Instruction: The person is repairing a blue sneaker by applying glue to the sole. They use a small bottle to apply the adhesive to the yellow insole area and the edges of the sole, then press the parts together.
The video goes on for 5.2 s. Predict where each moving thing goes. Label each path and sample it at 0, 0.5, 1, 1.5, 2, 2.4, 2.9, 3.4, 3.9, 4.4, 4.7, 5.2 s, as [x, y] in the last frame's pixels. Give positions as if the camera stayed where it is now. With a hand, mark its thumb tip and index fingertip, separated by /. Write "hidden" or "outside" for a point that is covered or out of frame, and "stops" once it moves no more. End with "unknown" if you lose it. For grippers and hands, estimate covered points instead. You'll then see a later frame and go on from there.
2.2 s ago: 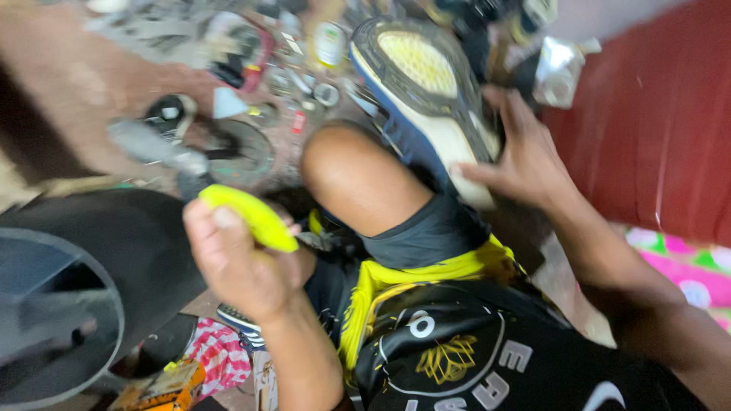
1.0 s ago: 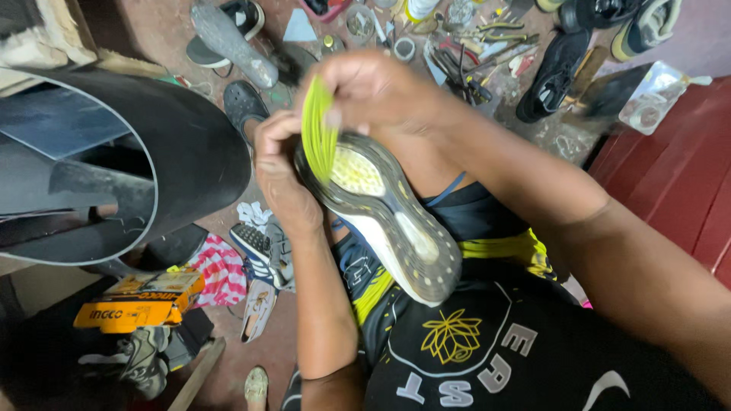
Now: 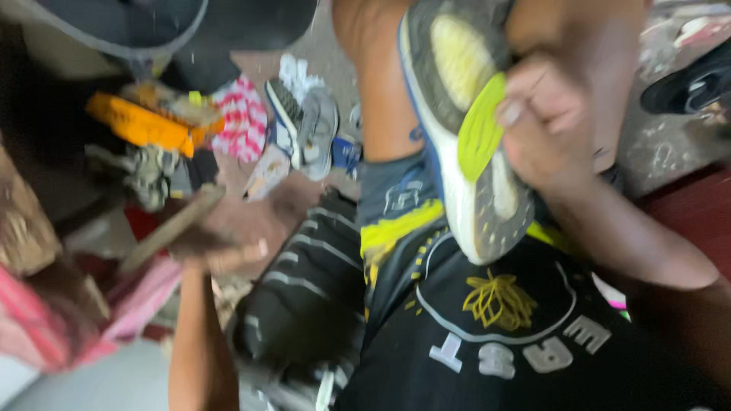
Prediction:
blue sneaker with worn grey sole: [463, 131] [463, 131] [463, 131] [463, 131] [463, 131] [463, 131] [463, 131] [529, 115] [532, 97] [529, 96] [560, 100] [544, 109]
yellow leaf-shaped sole insert: [482, 128] [457, 143] [447, 145] [434, 159] [431, 159] [450, 155] [474, 85] [516, 65] [496, 87] [507, 87] [500, 91] [498, 73]
dark grey hard-shell suitcase: [303, 299] [303, 299] [303, 299] [286, 309] [289, 309] [262, 282] [310, 230] stops
left hand: [268, 270]/[250, 257] [275, 288]/[261, 274] [174, 362]/[173, 361] [231, 372]/[186, 379] [203, 360]/[164, 365] [151, 340]/[116, 339] [244, 189]/[225, 165] [438, 61]/[428, 9] [442, 45]/outside [447, 45]/outside [450, 42]/outside [455, 34]/[455, 32]
right hand: [509, 109]/[505, 105] [477, 122]/[475, 120] [464, 122]/[461, 123] [449, 139]/[451, 136] [448, 141]/[444, 138] [468, 144]/[463, 138] [505, 77]/[490, 63] [546, 50]/[532, 34] [516, 66]/[509, 42] [532, 73]/[524, 36] [527, 77]/[514, 43] [534, 109]/[524, 42]

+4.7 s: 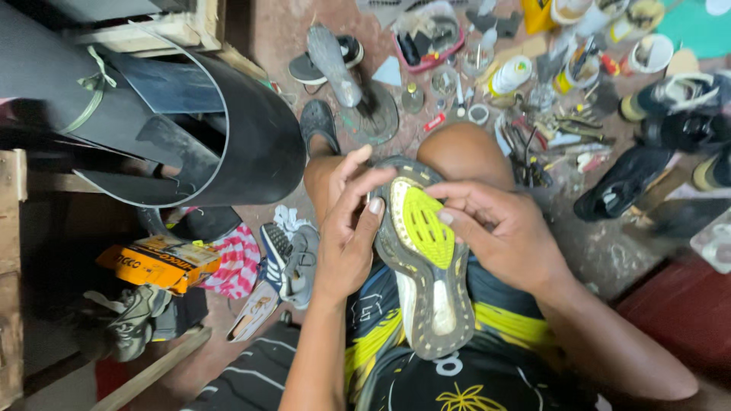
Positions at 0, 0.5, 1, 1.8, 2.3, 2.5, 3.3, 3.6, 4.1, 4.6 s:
blue sneaker with worn grey sole: [423, 257] [421, 257] [426, 252] [434, 253] [421, 252] [425, 249] [418, 211] [424, 222] [418, 233] [417, 235]
yellow leaf-shaped sole insert: [428, 226] [421, 216] [464, 199] [445, 214] [455, 176] [466, 171] [447, 199] [442, 227] [438, 242] [439, 247]
left hand: [382, 202]/[387, 173] [385, 195]/[386, 193] [392, 195]/[391, 168] [392, 195]/[404, 184] [376, 183]/[386, 162] [377, 176]/[389, 153] [375, 176]/[371, 145] [397, 194]/[384, 152] [400, 214]/[384, 174] [406, 220]/[385, 182]
right hand: [444, 216]/[430, 194] [454, 237]/[435, 194] [465, 184]/[456, 123] [448, 186]/[437, 154] [471, 144]/[464, 111] [481, 143]/[473, 100] [447, 174]/[441, 159] [442, 209]/[439, 193] [436, 214]/[445, 210] [433, 218]/[444, 215]

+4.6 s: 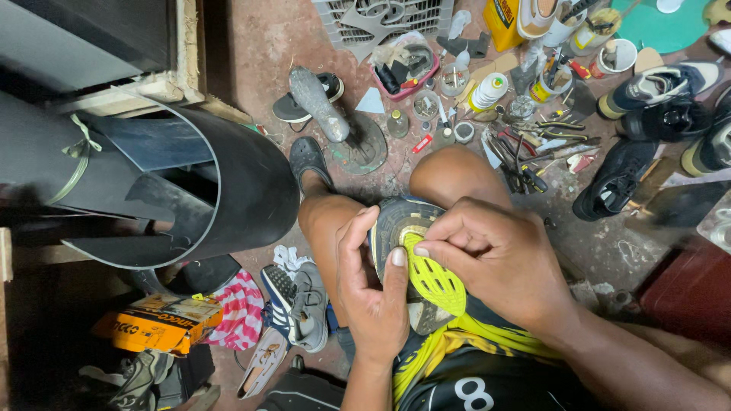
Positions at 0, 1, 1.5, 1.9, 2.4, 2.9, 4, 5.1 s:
blue sneaker with worn grey sole: [411, 265] [407, 266] [407, 254] [408, 245] [404, 241] stops
yellow leaf-shaped sole insert: [434, 275] [412, 258] [407, 241] [409, 222] [397, 216] [399, 214] [397, 213] [394, 219]
left hand: [398, 251]/[373, 215] [384, 231]/[357, 198] [378, 213]/[355, 181] [383, 193]/[365, 161] [374, 186]/[358, 155] [373, 184]/[355, 152] [375, 188]/[353, 152] [392, 191]/[360, 159]
right hand: [425, 247]/[436, 242] [434, 262]/[434, 245] [438, 268]/[441, 246] [435, 247]/[443, 235] [441, 249]/[439, 251] [424, 265]/[426, 255] [424, 256]/[432, 256] [407, 258]/[435, 193]

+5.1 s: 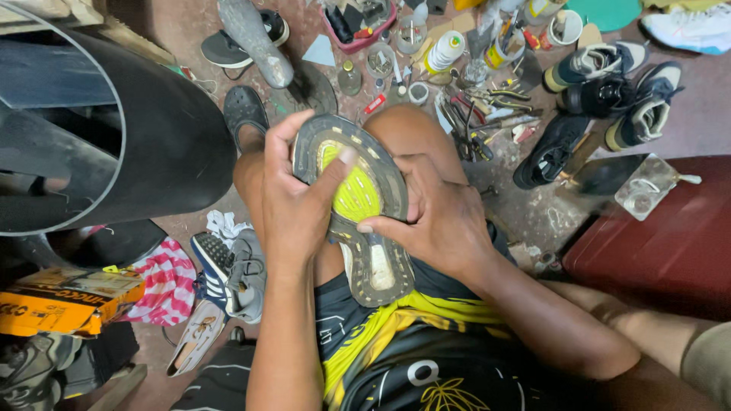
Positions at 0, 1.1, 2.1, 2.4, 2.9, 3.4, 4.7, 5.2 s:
blue sneaker with worn grey sole: [359, 209] [323, 196] [392, 32] [355, 31] outside [353, 22] outside [307, 68]
yellow leaf-shaped sole insert: [349, 185] [295, 169] hidden hidden hidden hidden hidden [270, 23]
metal cobbler's shoe last stand: [272, 65] [272, 65] [272, 65] [268, 54] [280, 50] [327, 124] stops
left hand: [348, 153]/[313, 115] [285, 130]/[242, 92] [280, 37]/[226, 35] [305, 67]/[245, 50] [326, 59]/[273, 60] [265, 87]/[262, 81] [191, 69]/[159, 42] [201, 64]/[172, 47]
right hand: [363, 229]/[395, 158] [371, 296]/[409, 186] outside [439, 14]/[360, 8] [368, 47]/[295, 51] [434, 38]/[370, 40] outside [295, 67]/[309, 33]

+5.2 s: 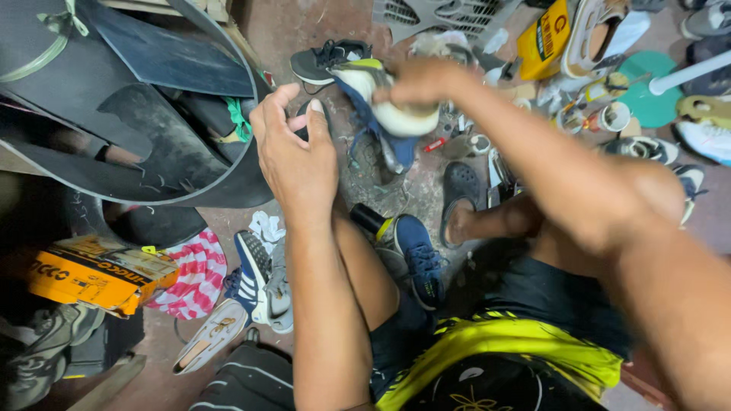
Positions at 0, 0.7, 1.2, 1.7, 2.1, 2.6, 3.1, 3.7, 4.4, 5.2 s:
blue sneaker with worn grey sole: [386, 108] [388, 105] [390, 125] [367, 115] [360, 115] [371, 114] [375, 112] [375, 117] [379, 117] [371, 116]
yellow leaf-shaped sole insert: [365, 64] [377, 62] [387, 100] [363, 93] [354, 99] [365, 95] [371, 92] [373, 100] [379, 113] [367, 97]
wooden-handled hammer: hidden hidden [553, 281] [524, 268] [564, 207] [504, 171] [409, 113] outside [395, 102] [482, 62]
left hand: [316, 104]/[292, 85] [370, 126]/[344, 99] [395, 174]/[371, 133] [393, 160]/[333, 119] [396, 171]/[332, 143] [406, 169]/[338, 136] [413, 167]/[345, 131] [415, 172]/[347, 141] [417, 174]/[350, 138] [408, 172]/[344, 143]
right hand: [372, 104]/[387, 72] [431, 201]/[479, 122] [565, 246]/[570, 254] [521, 276]/[524, 273] [555, 210]/[552, 214] [501, 65]/[486, 83] [417, 126]/[419, 119] [429, 18]/[420, 43] [396, 107]/[397, 107] [447, 84]/[437, 84]

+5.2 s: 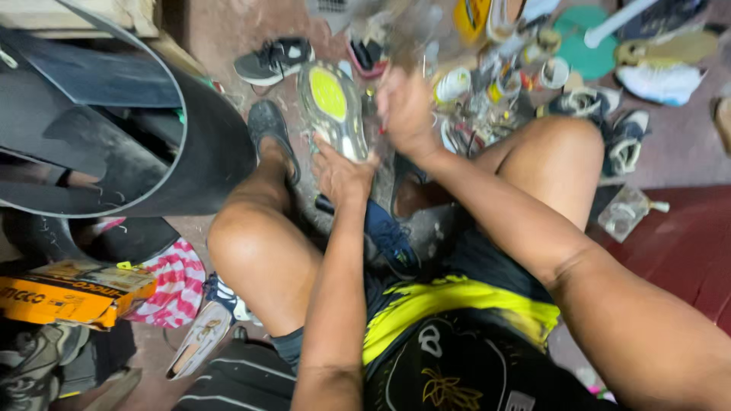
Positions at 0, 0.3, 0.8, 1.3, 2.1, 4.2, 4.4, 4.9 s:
blue sneaker with worn grey sole: [333, 111] [338, 114] [342, 116] [334, 115] [316, 110] [323, 73] [339, 77] [376, 164]
yellow leaf-shaped sole insert: [328, 94] [332, 95] [334, 98] [326, 96] [303, 69] [325, 56] [340, 56] [376, 142]
wooden-handled hammer: [409, 46] [371, 24] [351, 21] [370, 93] [496, 266] hidden hidden hidden
small translucent glue bottle: [443, 69] [443, 69] [443, 69] [443, 69] [443, 69] [425, 40] [416, 61] [491, 136]
left hand: [375, 158]/[313, 138] [377, 163]/[315, 141] [379, 160]/[317, 138] [376, 154]/[310, 136] [315, 103]/[287, 112] [354, 144]/[301, 85] [365, 151]/[314, 93] [424, 243]/[358, 196]
right hand: [388, 70]/[381, 72] [361, 46]/[355, 51] [365, 63]/[365, 74] [371, 100]/[377, 110] [488, 248]/[491, 248] [424, 30]/[434, 30] [427, 44]/[432, 45] [525, 98]/[514, 101]

